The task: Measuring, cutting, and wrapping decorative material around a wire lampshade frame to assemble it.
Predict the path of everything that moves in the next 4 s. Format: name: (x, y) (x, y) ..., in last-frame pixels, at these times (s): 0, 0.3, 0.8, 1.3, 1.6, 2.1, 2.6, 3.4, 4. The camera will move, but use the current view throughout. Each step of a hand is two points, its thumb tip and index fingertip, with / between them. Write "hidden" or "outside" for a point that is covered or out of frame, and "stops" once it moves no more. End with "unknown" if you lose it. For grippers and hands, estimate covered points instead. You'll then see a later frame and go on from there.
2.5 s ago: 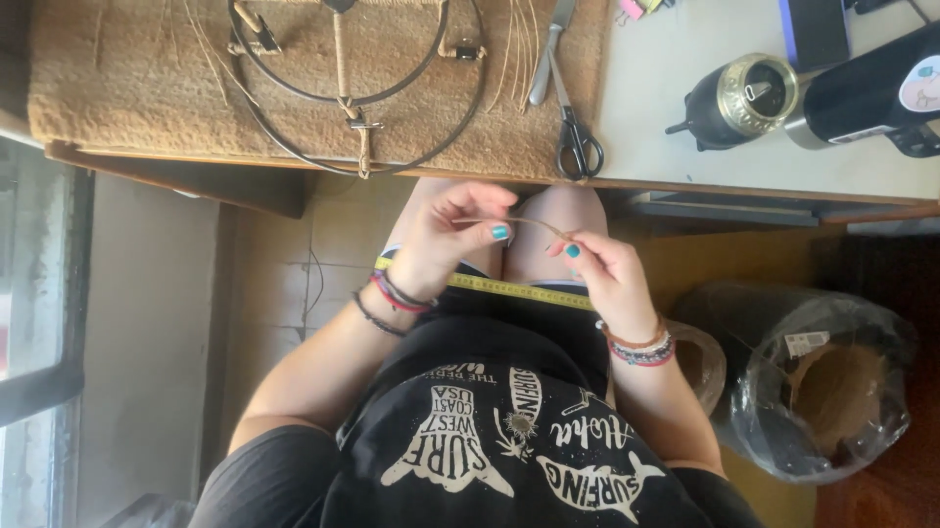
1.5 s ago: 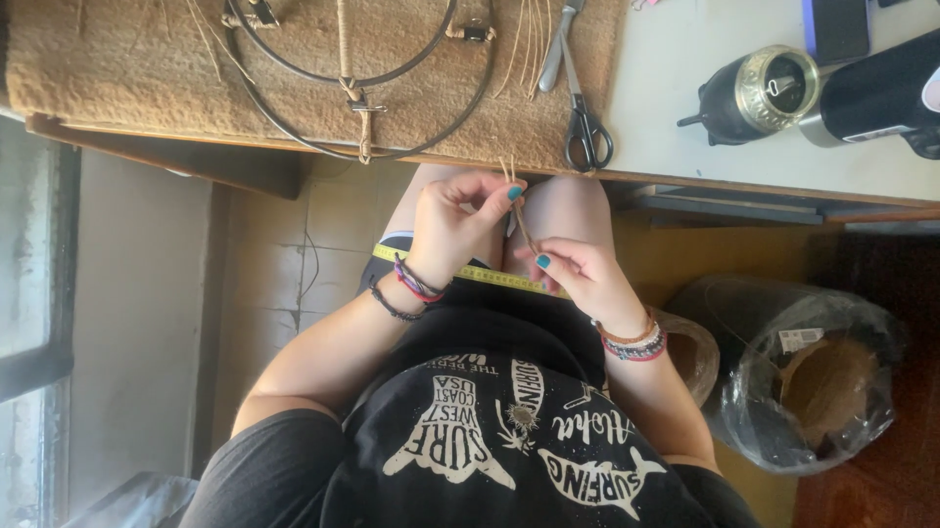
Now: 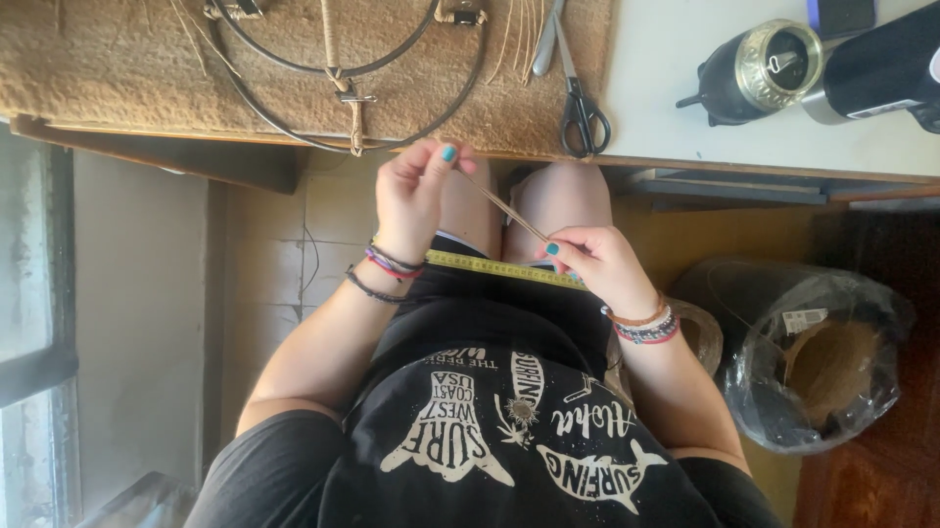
bunch of tan twine strands: (505, 208) (498, 220) (516, 252) (495, 240) (529, 243) (504, 229) (531, 249) (525, 245) (497, 188)
left hand: (454, 145)/(471, 158) (449, 165)/(422, 113) (512, 243)/(500, 246) (424, 231)/(415, 212) (525, 255)/(520, 238) (425, 212)/(431, 211) (532, 271)/(541, 223) (523, 264)/(524, 211) (468, 200)/(478, 215)
right hand: (549, 243)/(540, 254) (547, 247)/(536, 262) (529, 257)/(522, 264) (569, 248)/(557, 254) (537, 248)/(529, 253) (596, 242)/(583, 244) (535, 247)/(528, 247) (546, 238)/(538, 243) (581, 133)/(595, 93)

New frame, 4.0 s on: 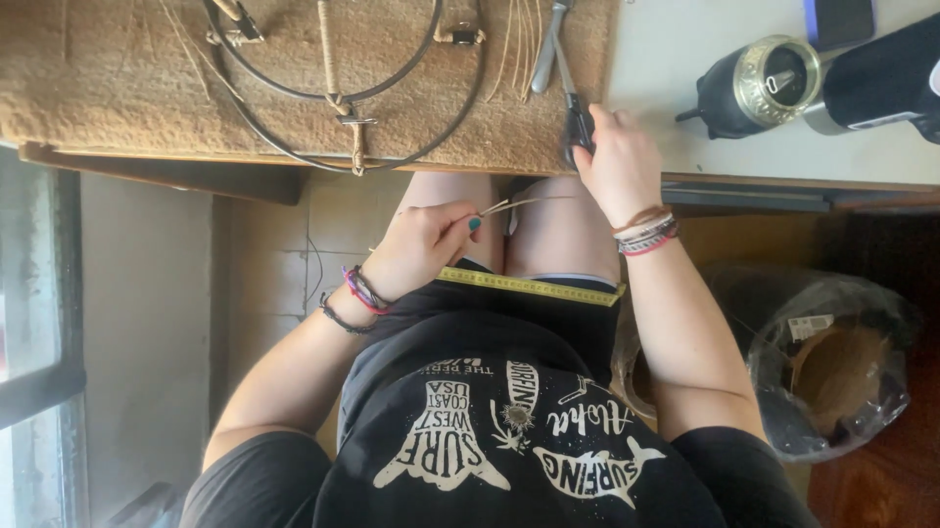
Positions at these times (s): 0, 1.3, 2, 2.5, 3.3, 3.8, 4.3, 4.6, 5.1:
black-handled scissors: (573, 106) (552, 256) (590, 98) stops
bunch of tan twine strands: (496, 208) (528, 250) (520, 246) (524, 199) (544, 216) (499, 242) (512, 273) (529, 273) (500, 241)
left hand: (468, 220)/(478, 235) (510, 257)/(504, 285) (505, 259)/(505, 281) (498, 201)/(521, 216) (540, 207)/(564, 224) (420, 168)/(435, 167) (481, 252)/(478, 195) (514, 275)/(512, 274) (394, 247)/(400, 232)
right hand: (579, 150)/(593, 111) (538, 303)/(535, 274) (594, 147)/(609, 118) (566, 227)/(549, 228) (541, 235)/(526, 232) (574, 269)/(563, 263) (551, 273)/(542, 271) (546, 270)/(540, 272) (599, 257)/(588, 255)

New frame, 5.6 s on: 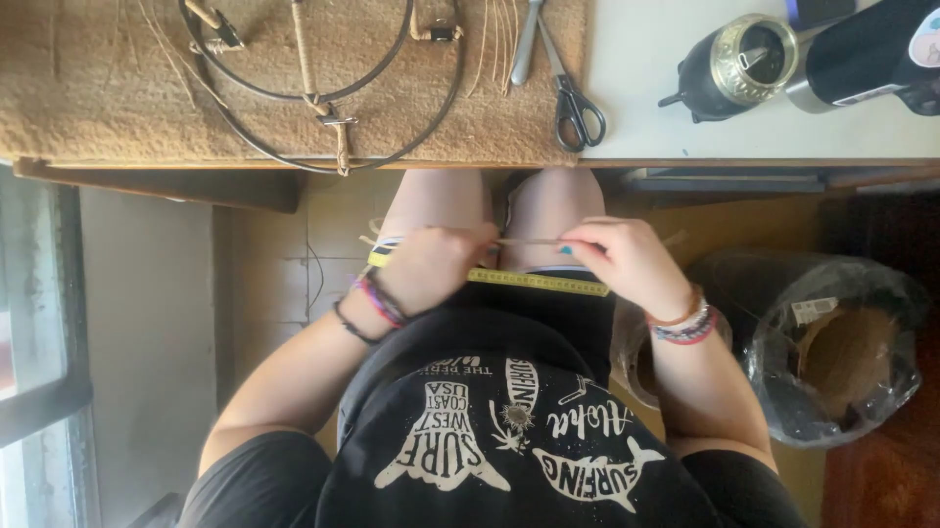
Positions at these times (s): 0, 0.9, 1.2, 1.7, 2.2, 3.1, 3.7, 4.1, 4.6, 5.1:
black-handled scissors: (567, 89) (567, 89) (567, 89) (573, 228) (545, 230) (585, 99) (573, 86) stops
bunch of tan twine strands: (523, 242) (529, 218) (502, 184) (474, 175) (513, 215) (502, 237) (519, 193) (530, 197) (513, 203) (469, 228)
left hand: (485, 253)/(490, 248) (521, 234)/(521, 226) (483, 202)/(485, 218) (457, 196)/(461, 221) (492, 230)/(489, 259) (486, 259)/(489, 283) (498, 201)/(521, 208) (525, 208)/(550, 206) (503, 181)/(526, 199) (362, 171)/(383, 169)
right hand: (567, 244)/(556, 244) (545, 217)/(540, 217) (583, 124)/(587, 92) (575, 266)/(568, 232) (529, 277)/(532, 248) (575, 160)/(590, 117) (565, 213)/(548, 215) (535, 234)/(520, 225) (525, 236)/(511, 253) (563, 270)/(555, 267)

